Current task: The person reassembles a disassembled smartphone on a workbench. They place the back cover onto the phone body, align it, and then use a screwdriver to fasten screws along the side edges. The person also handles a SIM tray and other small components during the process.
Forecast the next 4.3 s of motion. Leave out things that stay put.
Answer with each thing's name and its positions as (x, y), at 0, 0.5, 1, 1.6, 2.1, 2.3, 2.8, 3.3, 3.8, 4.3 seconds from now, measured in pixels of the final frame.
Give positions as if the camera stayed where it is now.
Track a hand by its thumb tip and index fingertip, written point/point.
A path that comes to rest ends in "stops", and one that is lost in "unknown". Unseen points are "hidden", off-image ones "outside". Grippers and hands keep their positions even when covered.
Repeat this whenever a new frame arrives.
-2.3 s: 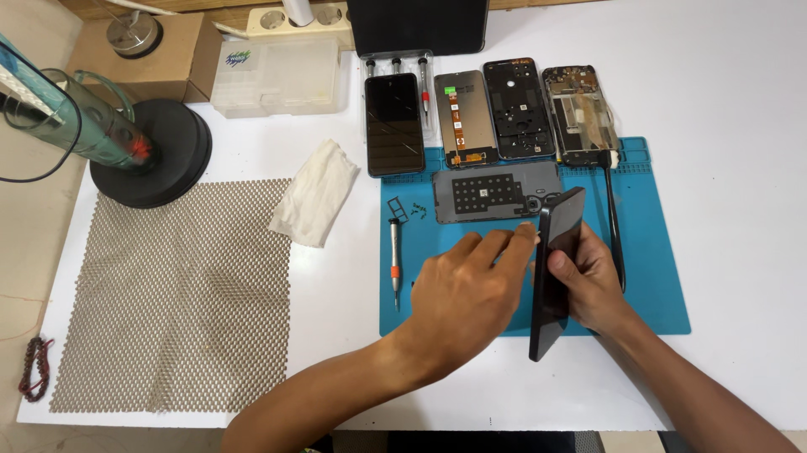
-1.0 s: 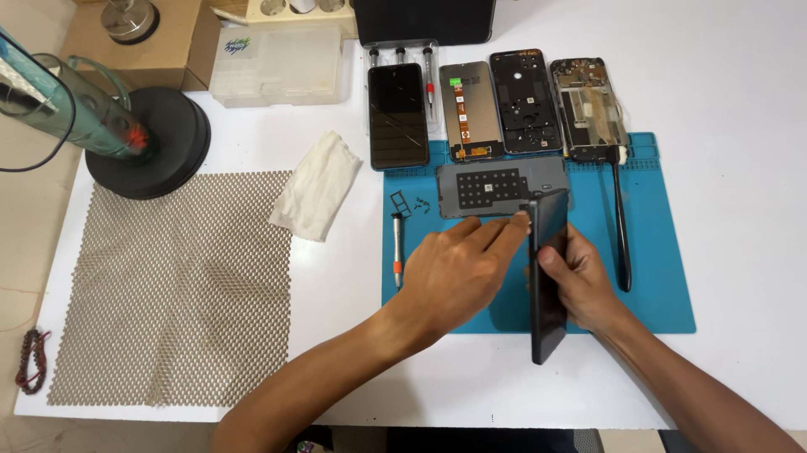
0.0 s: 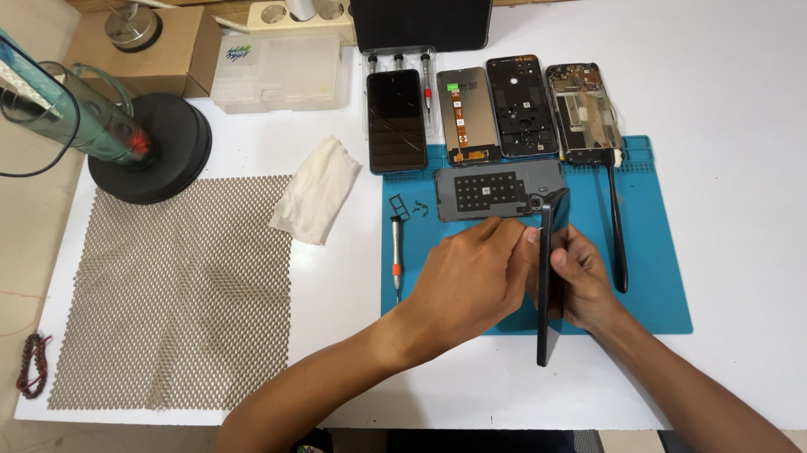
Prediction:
silver screwdriver with yellow band: hidden hidden hidden hidden (413, 303) (425, 296) (455, 279) (490, 259) (504, 254) (520, 241)
left hand: (534, 237)/(514, 257) (535, 235)/(517, 257) (529, 241)/(506, 256) (508, 253)/(493, 263) (498, 255)/(485, 262) (493, 255)/(483, 262) (517, 240)/(493, 253) (522, 242)/(517, 264) (538, 249)/(530, 247) (531, 243)/(516, 249)
right hand: (560, 249)/(551, 251) (552, 250)/(539, 227) (537, 263)/(540, 233) (529, 268)/(531, 234) (519, 268)/(525, 236) (518, 268)/(525, 236) (532, 260)/(526, 226) (558, 252)/(550, 243) (570, 250)/(549, 246) (565, 249)/(547, 247)

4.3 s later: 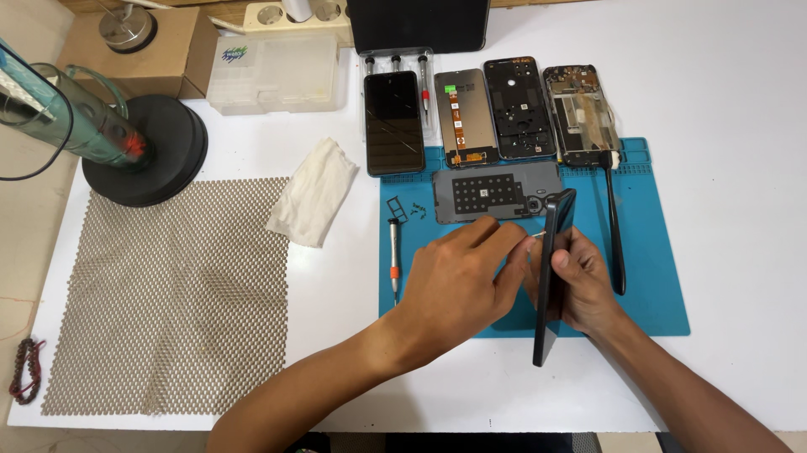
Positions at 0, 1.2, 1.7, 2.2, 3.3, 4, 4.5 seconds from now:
black smartphone without back cover: (552, 276) (537, 279) (548, 276) (550, 278) (508, 281) (470, 251) (456, 244)
silver screwdriver with yellow band: (520, 244) hidden (519, 235) (514, 229) hidden (480, 309) (505, 299)
left hand: (530, 246)/(515, 252) (477, 268)/(471, 268) (515, 243)/(498, 255) (510, 241)/(509, 241) (481, 230)/(535, 243) (453, 189)/(504, 197) (440, 187)/(483, 188)
right hand: (563, 251)/(546, 249) (506, 275)/(521, 239) (529, 260)/(529, 232) (539, 265)/(533, 228) (520, 255)/(522, 221) (519, 305)/(469, 292) (526, 299)/(499, 297)

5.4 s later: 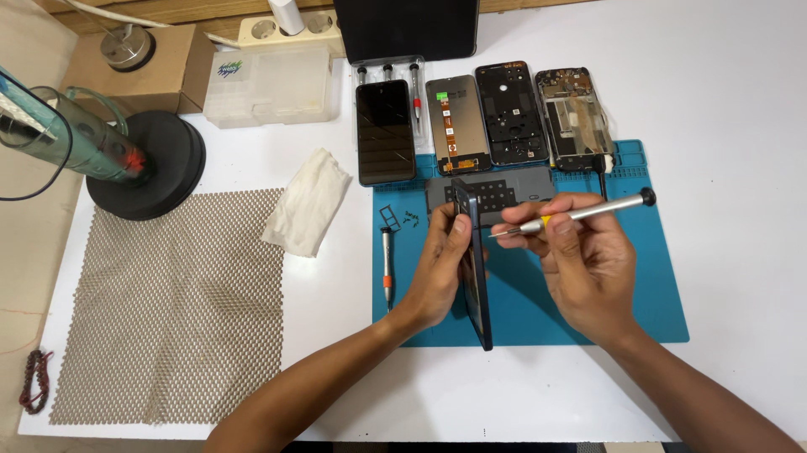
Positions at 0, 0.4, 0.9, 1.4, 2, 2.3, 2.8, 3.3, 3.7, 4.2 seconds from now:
silver screwdriver with yellow band: (574, 215) (574, 232) (576, 252) (571, 273) (577, 279) (579, 278) (576, 269) (575, 259) (590, 244) (582, 266)
left hand: (461, 221)/(473, 220) (467, 226)/(478, 212) (472, 231)/(478, 216) (479, 240)/(482, 211) (500, 269)/(487, 201) (506, 268)/(488, 202) (511, 263)/(486, 203) (513, 282)/(490, 202) (512, 288)/(498, 201) (510, 281)/(499, 202)
right hand: (555, 223)/(544, 211) (528, 231)/(552, 213) (527, 239)/(562, 231) (523, 255)/(564, 246) (521, 257)/(530, 262) (528, 251)/(567, 243) (525, 240)/(564, 239) (527, 238)/(565, 232) (544, 233)/(576, 220) (534, 250)/(571, 242)

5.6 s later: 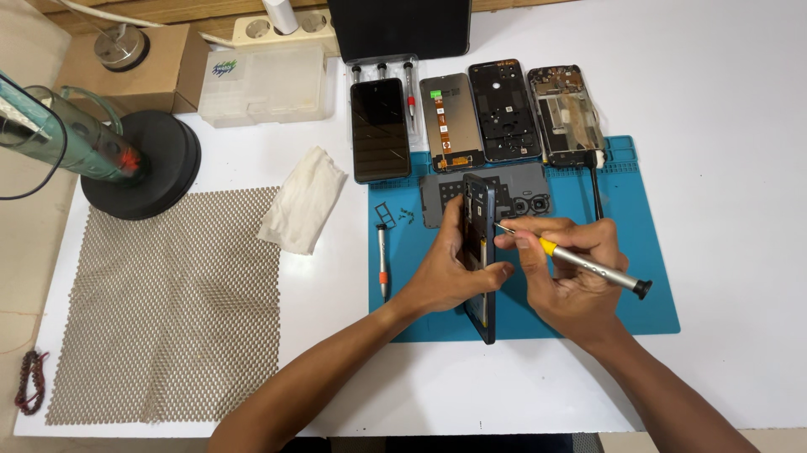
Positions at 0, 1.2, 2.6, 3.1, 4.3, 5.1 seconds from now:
silver screwdriver with yellow band: (571, 257) (581, 258) (595, 237) (590, 240) (602, 235) (583, 231)
left hand: (505, 272)/(480, 192) (504, 279)/(490, 199) (512, 288)/(488, 195) (509, 289)/(488, 198) (523, 278)/(485, 194) (509, 278)/(488, 197)
right hand: (521, 239)/(553, 232) (533, 242)/(568, 236) (549, 230)/(574, 223) (545, 231)/(569, 222) (550, 224)/(579, 219) (544, 227)/(554, 222)

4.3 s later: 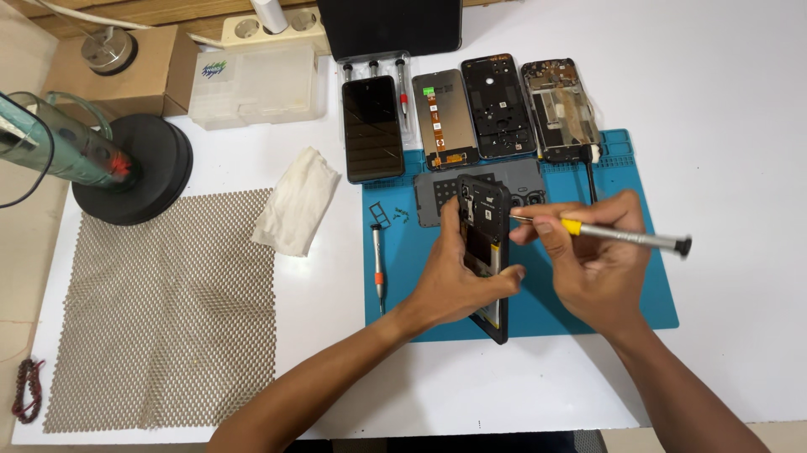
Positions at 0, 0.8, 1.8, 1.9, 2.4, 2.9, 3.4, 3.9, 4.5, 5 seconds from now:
silver screwdriver with yellow band: (596, 232) (581, 229) (574, 223) (575, 221) (607, 231) (596, 222) (567, 211) (594, 231) (554, 209) (582, 218)
left hand: (519, 276)/(479, 192) (505, 277)/(483, 196) (511, 256)/(493, 193) (508, 254)/(496, 198) (516, 252)/(489, 195) (520, 256)/(496, 201) (520, 257)/(494, 192) (522, 254)/(492, 201) (519, 267)/(496, 196) (489, 231)/(490, 193)
right hand: (544, 222)/(573, 216) (539, 225)/(549, 219) (543, 219)/(548, 219) (545, 217)/(550, 218) (566, 223)/(585, 209) (556, 219)/(568, 210) (550, 209)/(544, 213) (547, 222)/(566, 221) (545, 203)/(529, 218) (563, 239)/(585, 226)

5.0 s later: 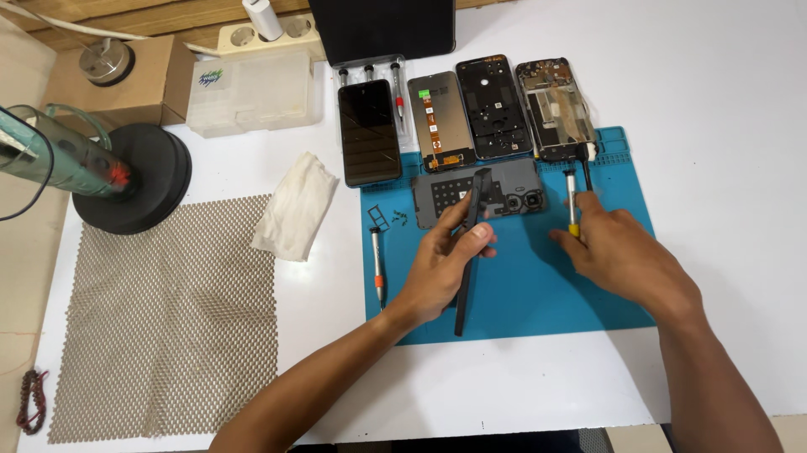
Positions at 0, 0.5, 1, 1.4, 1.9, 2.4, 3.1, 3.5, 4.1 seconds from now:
black smartphone without back cover: (472, 252) (484, 248) (495, 246) (500, 237) (501, 235) (497, 242) (503, 239) (495, 248) (512, 238)
black SIM tray: hidden hidden hidden hidden hidden (448, 194) (452, 193) (443, 200) (368, 205)
left hand: (483, 231)/(484, 193) (482, 228)/(504, 201) (467, 221)/(499, 220) (485, 229)/(499, 232) (451, 196)/(464, 193) (450, 205)/(451, 212) (442, 197)/(446, 193) (430, 202)/(432, 207) (345, 195)/(355, 200)
right hand: (558, 238)/(581, 224) (558, 230)/(581, 210) (510, 219)/(497, 199) (514, 214)/(504, 199) (508, 214)/(503, 189) (496, 225)/(498, 198) (501, 217)/(502, 191) (492, 224)/(494, 212) (518, 209)/(520, 204)

